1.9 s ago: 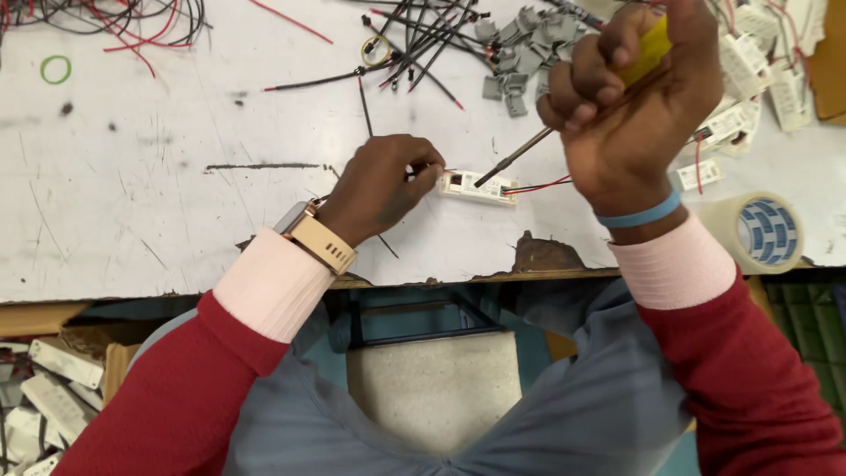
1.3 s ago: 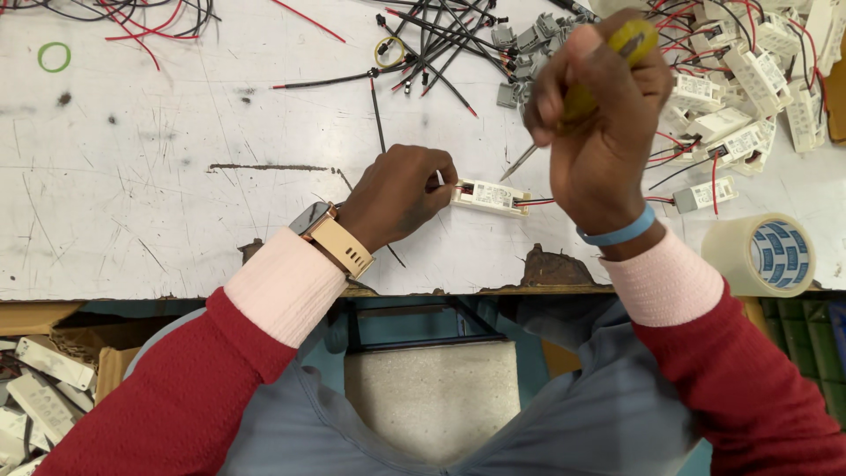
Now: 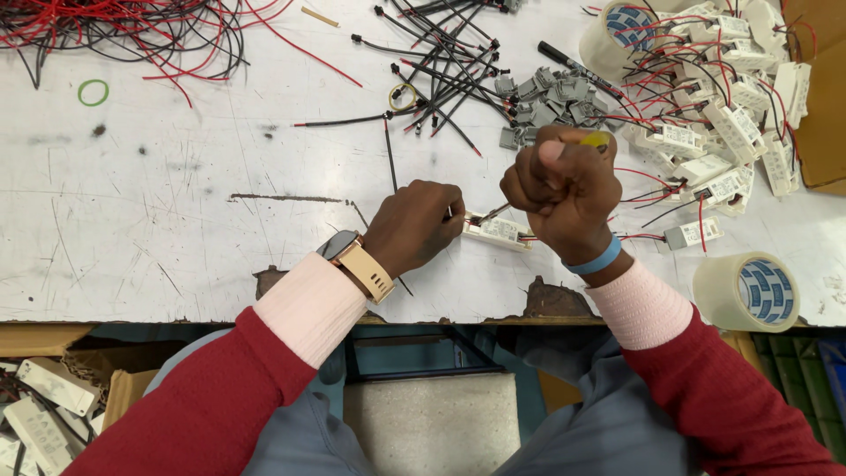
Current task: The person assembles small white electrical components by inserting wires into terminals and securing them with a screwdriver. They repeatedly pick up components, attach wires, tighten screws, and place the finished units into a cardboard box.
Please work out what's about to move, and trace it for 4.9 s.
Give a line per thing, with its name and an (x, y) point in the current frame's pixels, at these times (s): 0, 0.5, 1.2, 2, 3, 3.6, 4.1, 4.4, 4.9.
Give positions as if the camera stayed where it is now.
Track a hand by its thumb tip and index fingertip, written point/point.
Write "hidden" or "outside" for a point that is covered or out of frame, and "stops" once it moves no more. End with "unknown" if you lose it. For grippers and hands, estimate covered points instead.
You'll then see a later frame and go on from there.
yellow-handled screwdriver: (549, 175) (553, 174) (556, 172) (551, 179) (552, 183) (547, 182) (588, 125) (513, 192) (530, 202)
white driver module with red and black leads: (498, 230) (501, 231) (494, 233) (496, 234) (490, 235) (489, 232) stops
black connector cable: hidden hidden hidden (347, 210) (353, 217) (351, 214) (379, 227) (395, 234) (395, 234)
black connector cable: (393, 165) (393, 165) (393, 165) (393, 165) (393, 165) (393, 165) (393, 165) (408, 198) (407, 129)
left hand: (458, 220)/(453, 222) (459, 221)/(454, 223) (458, 222)/(449, 224) (458, 222)/(452, 225) (453, 226)/(449, 225) (458, 226)/(456, 222) (446, 224)/(444, 221) (414, 184)/(394, 169) (387, 149)/(395, 137)
right hand: (558, 147)/(575, 181) (567, 143)/(580, 177) (571, 141)/(580, 175) (559, 148)/(575, 184) (556, 153)/(574, 187) (550, 157)/(566, 188) (539, 119)/(545, 158) (470, 194)/(486, 176) (551, 162)/(570, 153)

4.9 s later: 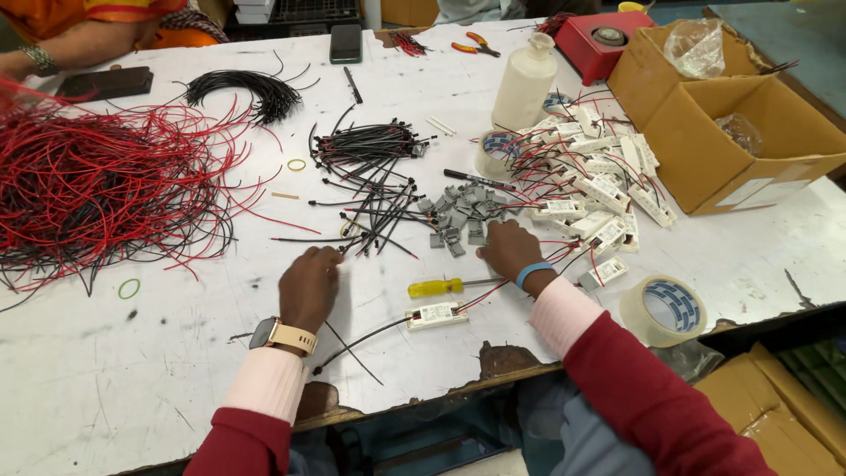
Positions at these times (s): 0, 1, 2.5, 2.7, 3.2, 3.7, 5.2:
black connector cable: (360, 340) (403, 308) (392, 319) (392, 319) (392, 319) (392, 319) hidden
gray plastic end cap: hidden (461, 231) (423, 277) (426, 275) (421, 283) (427, 286) (421, 308)
black connector cable: (337, 254) (323, 277) stops
left hand: (337, 272)/(342, 261) (419, 315)/(415, 298) (409, 274)/(419, 272) (412, 277)/(420, 272) (410, 277)/(415, 279) (415, 292)/(413, 289) (407, 308)/(408, 311)
right hand: (476, 248)/(489, 238) (453, 232)/(456, 225) (418, 295)/(406, 265) (418, 289)/(413, 266) (427, 299)/(417, 274) (425, 301)/(420, 275) (416, 325)/(412, 303)

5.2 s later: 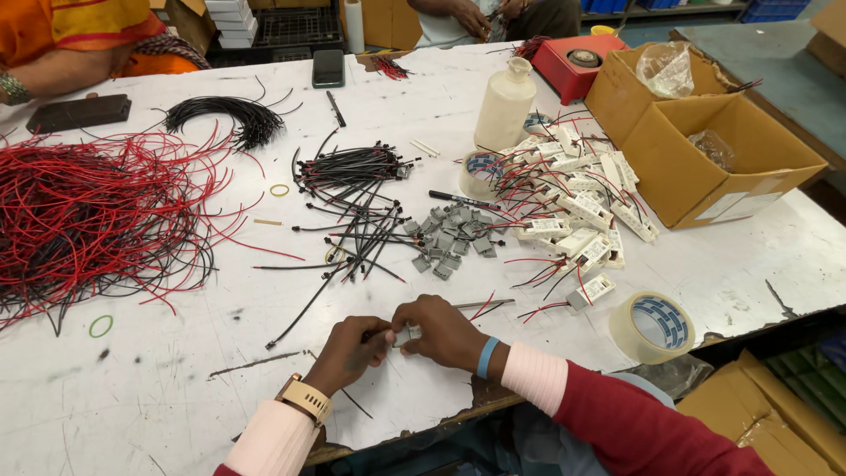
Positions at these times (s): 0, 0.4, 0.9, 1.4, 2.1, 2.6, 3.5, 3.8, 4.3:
white driver module with red and black leads: (418, 335) (411, 326) (415, 315) (421, 284) (392, 294) (373, 329) (368, 338) (381, 334) (358, 323)
black connector cable: hidden hidden hidden (318, 285) (311, 270) (295, 309) (389, 230) (423, 229) (351, 226)
gray plastic end cap: (407, 333) (396, 324) (395, 315) (406, 278) (406, 292) (388, 326) (412, 324) (420, 323) (396, 310)
left hand: (393, 334)/(395, 336) (401, 329)/(396, 325) (401, 308)/(400, 303) (403, 292)/(399, 276) (410, 299)/(389, 292) (436, 336)/(388, 263) (451, 345)/(385, 267) (451, 330)/(402, 283) (406, 308)/(394, 267)
right hand: (403, 352)/(398, 330) (395, 336)/(388, 318) (395, 327)/(400, 299) (403, 294)/(415, 268) (410, 292)/(402, 265) (405, 327)/(389, 296) (416, 333)/(394, 308) (412, 329)/(399, 312) (404, 303)/(386, 291)

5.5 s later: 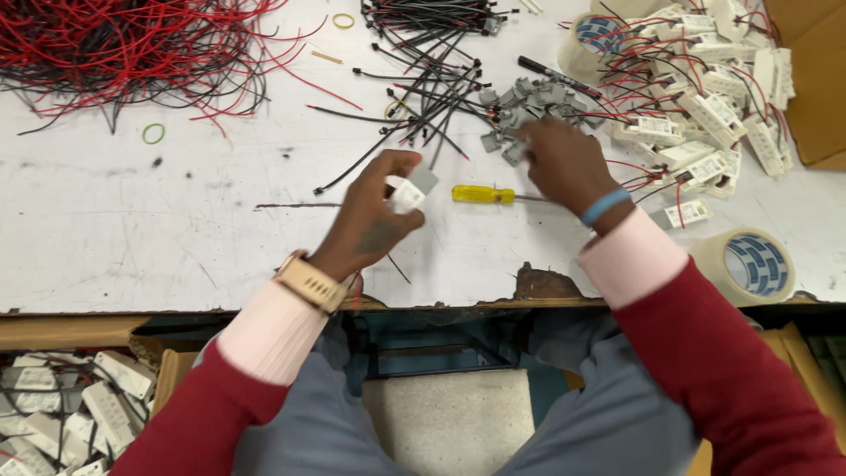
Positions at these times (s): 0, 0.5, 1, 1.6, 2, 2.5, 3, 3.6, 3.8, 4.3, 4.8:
white driver module with red and black leads: (407, 194) (451, 224) (470, 233) (476, 224) (477, 222) (479, 224) (472, 225) (463, 231) (476, 209) (461, 189) (464, 199)
black connector cable: (444, 126) (509, 176) (543, 218) (561, 216) (561, 214) (561, 211) (570, 232) (562, 239) (583, 258) (501, 244) hidden
gray plastic end cap: (423, 178) (465, 216) (491, 234) hidden hidden hidden hidden hidden hidden (469, 218) (454, 235)
gray plastic end cap: hidden (542, 130) (533, 134) (449, 224) (454, 222) (458, 224) (458, 224) (465, 207) (467, 200) (463, 181) (480, 184)
left hand: (421, 219)/(416, 162) (453, 251)/(463, 207) (465, 244)/(464, 212) (435, 228)/(431, 230) (439, 229)/(429, 236) (436, 229)/(437, 227) (437, 227)/(437, 224) (439, 218)/(434, 204) (452, 218)/(440, 223) (455, 191)/(454, 183) (476, 202)/(450, 142)
right hand: (523, 157)/(519, 137) (536, 123)/(543, 122) (535, 138)/(533, 123) (449, 244)/(439, 215) (454, 240)/(446, 210) (455, 241)/(449, 215) (455, 238)/(450, 216) (460, 251)/(450, 224) (466, 226)/(462, 208) (466, 206)/(472, 152) (478, 197)/(469, 162)

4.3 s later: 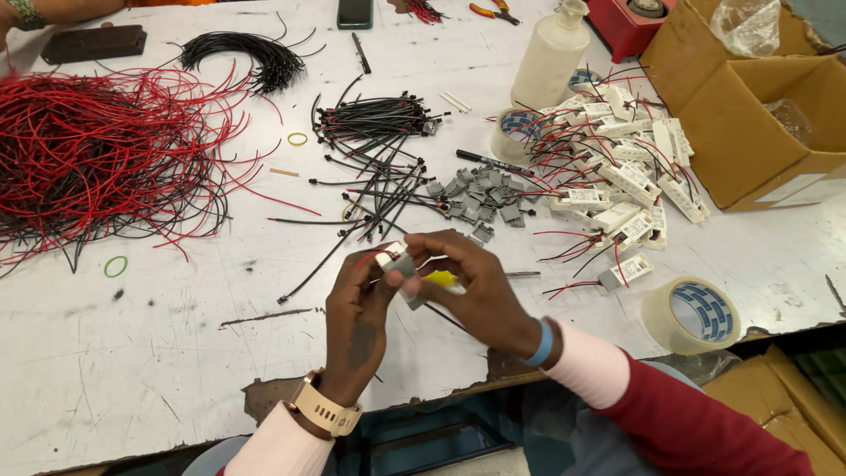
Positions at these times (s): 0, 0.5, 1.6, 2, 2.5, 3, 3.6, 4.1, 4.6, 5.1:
white driver module with red and black leads: (402, 274) (405, 283) (409, 303) (417, 303) (407, 310) (401, 281) (396, 294) (375, 282) (377, 273) (397, 293)
gray plastic end cap: (414, 299) (401, 318) hidden hidden hidden hidden hidden hidden hidden hidden
gray plastic end cap: (402, 266) (417, 267) (428, 298) (435, 304) (424, 307) (419, 273) (414, 285) (388, 270) (392, 262) (407, 293)
left hand: (397, 276)/(396, 268) (416, 284)/(384, 235) (455, 315)/(399, 237) (454, 318)/(408, 252) (450, 327)/(427, 263) (430, 297)/(406, 248) (432, 298)/(410, 301) (411, 283)/(397, 273) (408, 289)/(381, 242) (429, 302)/(412, 266)
right hand: (408, 289)/(405, 241) (415, 281)/(404, 249) (435, 304)/(412, 288) (446, 305)/(413, 289) (446, 306)/(422, 290) (427, 282)/(412, 256) (434, 268)/(426, 271) (441, 245)/(423, 278) (431, 270)/(412, 252) (422, 286)/(414, 278)

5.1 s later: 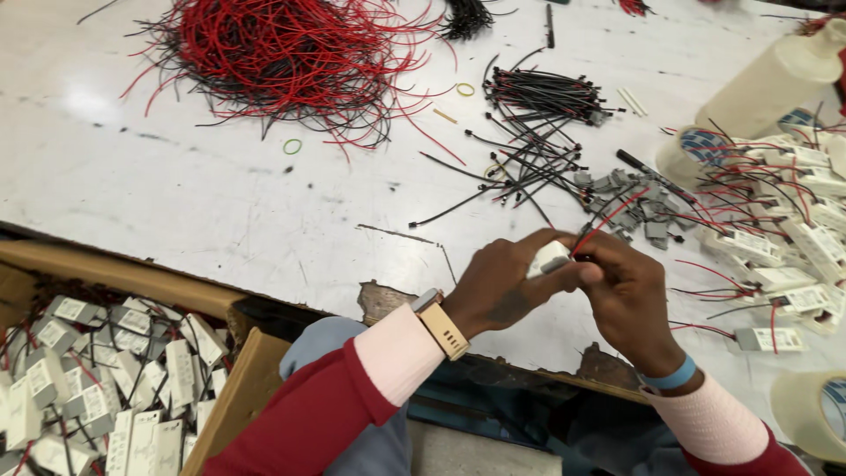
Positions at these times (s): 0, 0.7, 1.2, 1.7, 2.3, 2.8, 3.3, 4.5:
yellow-handled screwdriver: (563, 261) (563, 261) (563, 261) (573, 260) (587, 259) (627, 246) (627, 246) (613, 258)
white driver module with red and black leads: (547, 260) (390, 232) outside outside hidden hidden hidden hidden
gray plastic end cap: (556, 264) (395, 221) hidden hidden hidden hidden hidden hidden
black connector cable: (452, 208) (452, 208) (452, 208) (452, 208) (476, 194) (495, 203) (516, 215) (552, 272)
white driver module with red and black leads: (749, 246) (749, 246) (749, 246) (749, 246) (749, 246) (749, 246) (759, 226) (599, 274)
left hand: (583, 279)/(571, 242) (415, 239)/(423, 216) outside (7, 394)/outside (462, 214)/(455, 205) (453, 166)/(441, 164) (554, 210)/(556, 199) (550, 266)/(551, 270)
right hand: (573, 264)/(567, 254) (585, 277)/(577, 249) (561, 279)/(562, 261) unknown

